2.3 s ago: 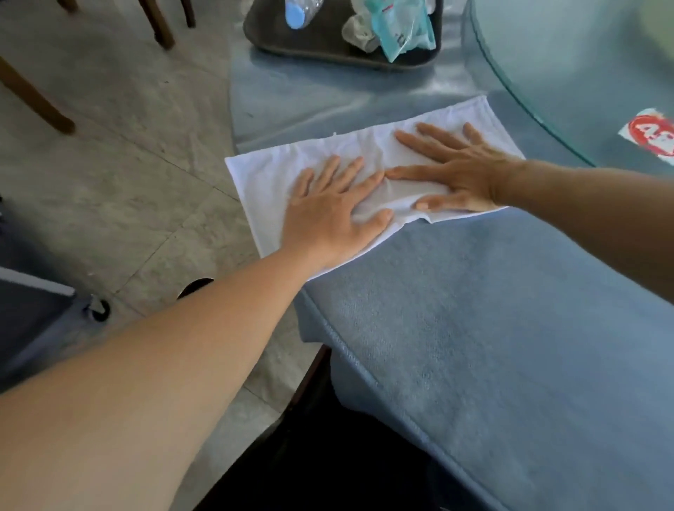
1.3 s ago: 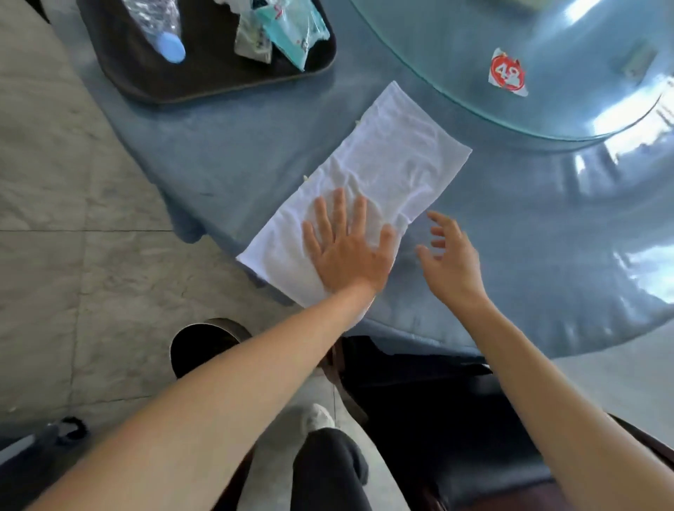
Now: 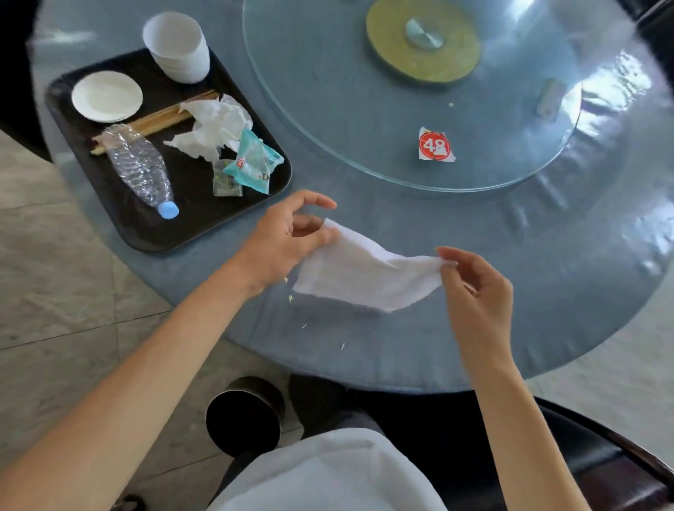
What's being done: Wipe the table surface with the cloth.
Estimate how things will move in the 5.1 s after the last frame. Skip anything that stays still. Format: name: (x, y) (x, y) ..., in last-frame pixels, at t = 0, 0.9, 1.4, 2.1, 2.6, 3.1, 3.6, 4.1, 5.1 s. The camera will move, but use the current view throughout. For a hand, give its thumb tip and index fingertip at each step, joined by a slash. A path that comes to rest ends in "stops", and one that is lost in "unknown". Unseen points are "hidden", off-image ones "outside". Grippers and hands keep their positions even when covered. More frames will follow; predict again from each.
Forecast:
white cloth: (363, 272) (398, 245) (379, 247) (344, 320) (358, 356) (382, 272) (418, 162) (442, 44) (350, 139)
left hand: (334, 234)/(332, 215) (332, 207)/(333, 183) (315, 185)/(311, 174) (307, 298)/(309, 286) (314, 332)/(325, 311) (363, 235)/(375, 235) (413, 139)/(423, 134) (346, 106)/(341, 92) (314, 82)/(317, 68)
right hand: (448, 268)/(438, 254) (455, 238)/(461, 207) (457, 235)/(461, 239) (392, 362)/(402, 321) (388, 373)/(397, 347) (397, 281)/(384, 262) (429, 181)/(413, 145) (454, 74)/(450, 36) (354, 132)/(344, 130)

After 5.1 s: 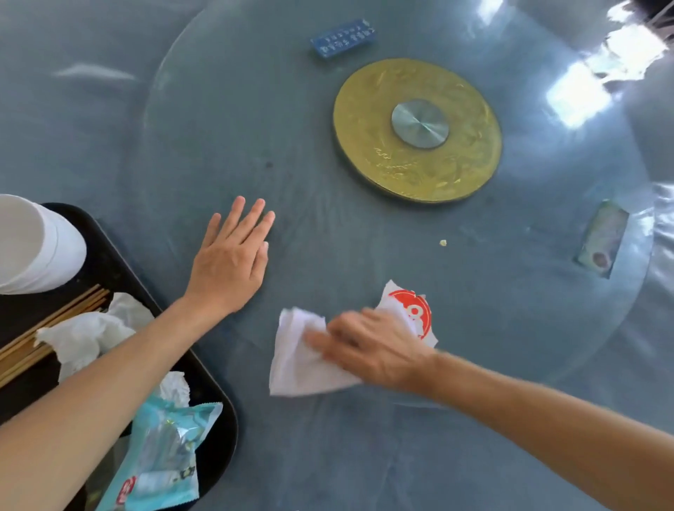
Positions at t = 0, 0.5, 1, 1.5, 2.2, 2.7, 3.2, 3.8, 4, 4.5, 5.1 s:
white cloth: (326, 353) (413, 184) (425, 212) (368, 315) (350, 223) (448, 144) (388, 309) (470, 159) (417, 221) (411, 188) (349, 371)
left hand: (259, 245)/(262, 214) (285, 255)/(286, 222) (321, 254)/(310, 221) (289, 231)/(289, 199) (285, 229)/(289, 196) (335, 230)/(313, 196) (302, 212)/(303, 184) (352, 252)/(340, 216) (333, 240)/(331, 206) (342, 253)/(336, 224) (291, 220)/(298, 190)
right hand: (333, 340)/(316, 332) (410, 182)/(404, 171) (434, 214)/(422, 187) (377, 313)/(353, 300) (351, 223)/(340, 206) (460, 139)/(452, 124) (404, 312)/(377, 297) (484, 141)/(479, 154) (424, 219)/(413, 210) (421, 182)/(410, 183) (371, 356)/(340, 355)

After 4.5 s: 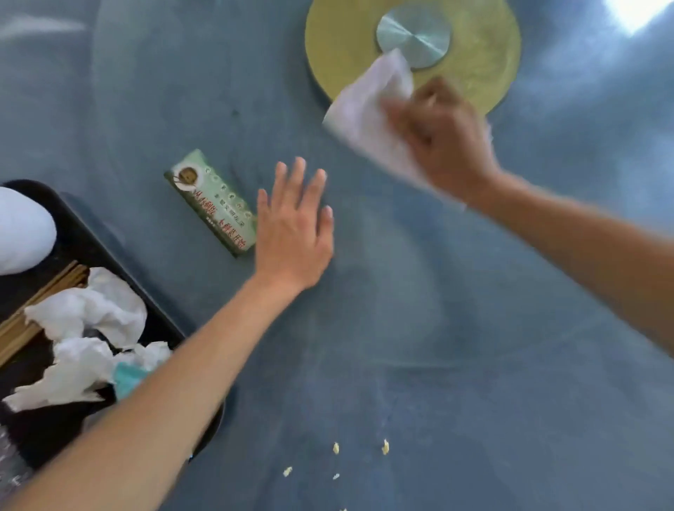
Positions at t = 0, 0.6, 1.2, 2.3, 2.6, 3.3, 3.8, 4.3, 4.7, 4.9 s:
white cloth: (395, 124) (336, 337) (391, 254) (425, 227) (492, 82) (370, 357) (365, 403) (331, 459) outside outside
glass turntable with yellow hub: (413, 40) (417, 42) (416, 57) (413, 47) (413, 57) stops
left hand: (322, 211)/(315, 178) (263, 178)/(269, 142) (293, 203)/(286, 163) (273, 191)/(269, 156) (323, 224)/(298, 185) (344, 323)/(355, 289) (302, 396)/(332, 392) (267, 455)/(305, 443) outside outside
right hand: (405, 114)/(394, 118) (360, 321)/(325, 322) (397, 251)/(381, 243) (433, 221)/(414, 209) (500, 66)/(502, 80) (372, 372)/(355, 344) (421, 411)/(402, 391) (390, 466)/(367, 450) outside outside

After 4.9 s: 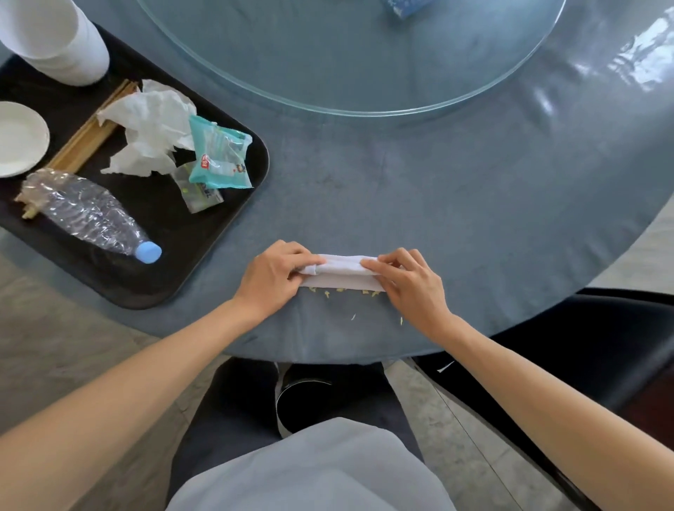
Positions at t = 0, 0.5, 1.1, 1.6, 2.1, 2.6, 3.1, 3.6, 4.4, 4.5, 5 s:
white cloth: (340, 272) (350, 268) (350, 257) stops
black waste bin with metal rim: (310, 402) (310, 402) (310, 402) (310, 402) (310, 402) (311, 401) (304, 432) outside (302, 480) (305, 464) (321, 416)
left hand: (292, 276)/(320, 262) (308, 258)/(323, 238) (307, 285)/(302, 240) outside/(190, 484) (302, 468)/(274, 463) (311, 434)/(292, 426) (298, 473)/(272, 458) outside outside outside/(240, 507) (315, 472)/(268, 460)
right hand: (382, 273)/(365, 261) (388, 256)/(378, 247) (371, 261)/(361, 223) (272, 509)/(245, 466) (316, 425)/(306, 394) (332, 390)/(318, 374) (336, 418)/(313, 396) outside/(289, 498) (346, 449)/(316, 419) (341, 426)/(322, 399) (348, 264)/(332, 224)

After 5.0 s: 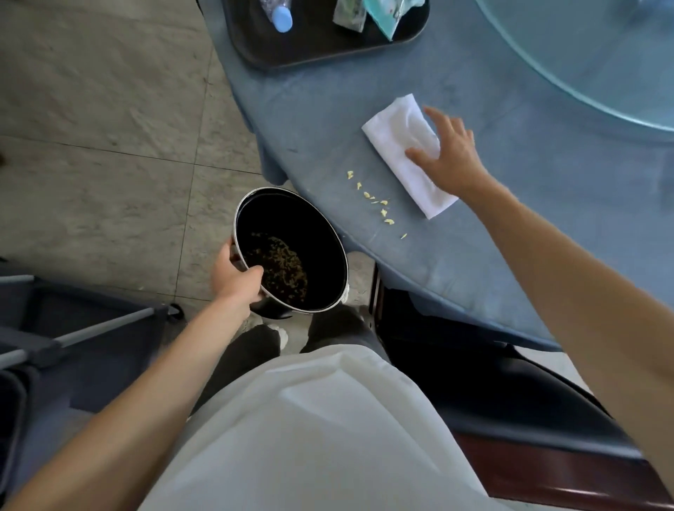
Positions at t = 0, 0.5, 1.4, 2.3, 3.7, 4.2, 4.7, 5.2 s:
white cloth: (413, 155) (374, 195) (324, 240) (336, 201) (375, 170) stops
black waste bin with metal rim: (291, 251) (308, 249) (306, 250) (298, 251) (254, 265) (262, 266) (278, 263) (275, 264)
left hand: (258, 272)/(235, 237) (280, 273)/(253, 240) (283, 267)/(256, 233) (267, 278)/(242, 244) (210, 297)/(190, 269) (225, 292)/(218, 268) (251, 285)/(244, 268) (255, 282)/(241, 268)
right hand: (410, 153)/(425, 115) (371, 193)/(363, 165) (331, 232)/(304, 217) (334, 188)/(325, 167) (286, 267)/(288, 245) (284, 274)/(276, 261) (293, 267)/(289, 255) (290, 267)/(289, 251)

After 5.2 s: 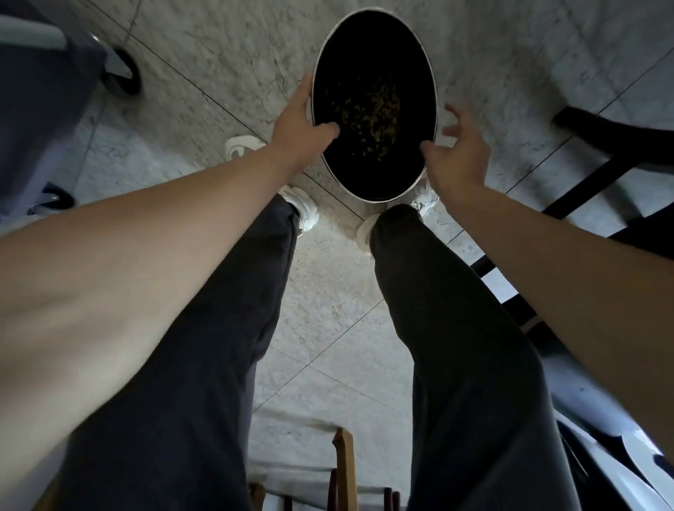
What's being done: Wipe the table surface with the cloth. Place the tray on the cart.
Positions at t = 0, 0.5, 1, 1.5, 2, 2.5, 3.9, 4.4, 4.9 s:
black waste bin with metal rim: (374, 105) (373, 136) (373, 136) (373, 136) (373, 136) (373, 136) hidden hidden hidden
left hand: (338, 131)/(317, 71) (498, 105)/outside unknown
right hand: (425, 143)/(443, 103) outside unknown

